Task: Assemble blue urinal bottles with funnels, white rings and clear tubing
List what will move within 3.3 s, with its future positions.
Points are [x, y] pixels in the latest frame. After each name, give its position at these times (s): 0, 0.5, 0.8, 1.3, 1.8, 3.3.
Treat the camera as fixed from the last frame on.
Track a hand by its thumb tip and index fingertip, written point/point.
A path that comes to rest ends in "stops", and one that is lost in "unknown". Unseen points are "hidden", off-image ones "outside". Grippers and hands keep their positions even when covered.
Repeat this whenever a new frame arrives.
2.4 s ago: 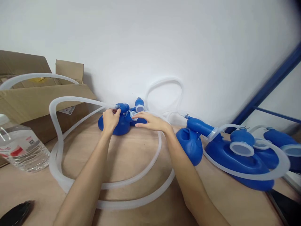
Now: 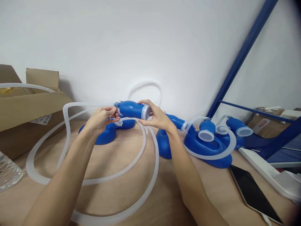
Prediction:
blue funnel with handle: [132, 110] [136, 111] [138, 109] [141, 112] [142, 111] [122, 108]
long clear tube: [115, 217] [114, 212] [114, 212] [114, 212] [114, 210] [110, 225]
white ring with flip lid: [146, 112] [150, 113] [153, 108] [158, 109] [157, 103] [140, 108]
left hand: [119, 108]/[117, 112] [120, 111]/[121, 112] [121, 111]/[120, 113] [129, 115]/[127, 107] [132, 116]/[125, 122] [126, 108]/[103, 86]
right hand: [139, 120]/[138, 104] [145, 121]/[139, 105] [145, 115]/[145, 103] [149, 117]/[148, 103] [145, 105]/[149, 99] [129, 108]/[133, 101]

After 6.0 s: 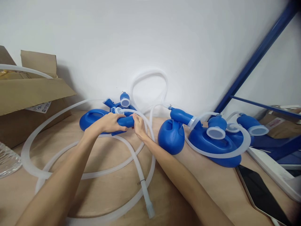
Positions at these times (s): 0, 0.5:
blue funnel with handle: [125, 122] [113, 115]
white ring with flip lid: [134, 121] [127, 115]
left hand: [128, 128]/[126, 119] [118, 121]/[115, 112]
right hand: [133, 114]/[127, 117] [123, 120]/[121, 120]

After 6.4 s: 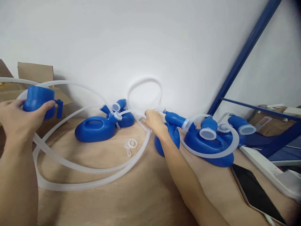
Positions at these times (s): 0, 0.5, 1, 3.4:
blue funnel with handle: hidden [47, 94] [51, 112] [105, 114]
long clear tube: [96, 183] [101, 193] [96, 200] [99, 196]
right hand: [146, 119]/[145, 117] [142, 118]/[141, 115] [135, 134]/[137, 125] [119, 137]/[118, 124]

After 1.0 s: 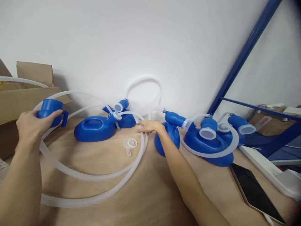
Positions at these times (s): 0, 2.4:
blue funnel with handle: [51, 112] [105, 113]
left hand: [64, 109]/[42, 111] [111, 116]/[104, 105]
right hand: [135, 133]/[137, 125] [119, 136]/[118, 124]

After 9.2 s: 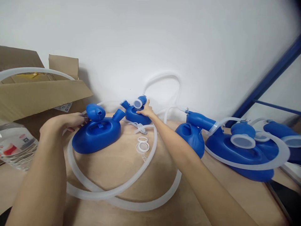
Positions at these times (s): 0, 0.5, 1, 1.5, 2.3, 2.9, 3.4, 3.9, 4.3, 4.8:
long clear tube: hidden [117, 178] [130, 166] stops
blue urinal bottle with capped funnel: [137, 115] [141, 114] [145, 113] [147, 115] [152, 113] [157, 114] [161, 116] [171, 115] [173, 114] [168, 114]
white ring with tab: [124, 103] [126, 99] [129, 93] [127, 94] [124, 96] [127, 99] [129, 102] [129, 100] [137, 118] [149, 148]

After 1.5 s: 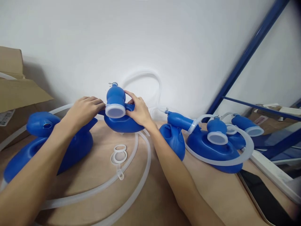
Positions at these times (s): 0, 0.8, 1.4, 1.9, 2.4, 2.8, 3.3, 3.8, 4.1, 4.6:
blue urinal bottle with capped funnel: [123, 120] [128, 117] [134, 118] [138, 120] [148, 118] [150, 117] [145, 117] [142, 118] [144, 119] [143, 122]
white ring with tab: [96, 97] [91, 100] [96, 103] [98, 106] [100, 103] [111, 124] [126, 159] stops
white ring: hidden hidden hidden hidden [117, 108] [119, 104] [114, 108] [109, 111] [107, 115] [98, 125]
left hand: [100, 107]/[102, 110] [94, 98]/[92, 108] [100, 101]/[99, 111] [103, 103]/[99, 114] [100, 97]/[99, 98] [116, 125]/[110, 128] [113, 223]/[119, 181] [112, 122]/[105, 120] [109, 114]/[101, 116] [105, 124]/[90, 130]
right hand: [128, 110]/[124, 91] [131, 105]/[127, 86] [135, 106]/[128, 86] [139, 107]/[130, 85] [150, 105]/[147, 85] [154, 104]/[150, 87] [147, 105]/[143, 89] [143, 106]/[137, 93] [146, 107]/[140, 103] [153, 106]/[152, 106]

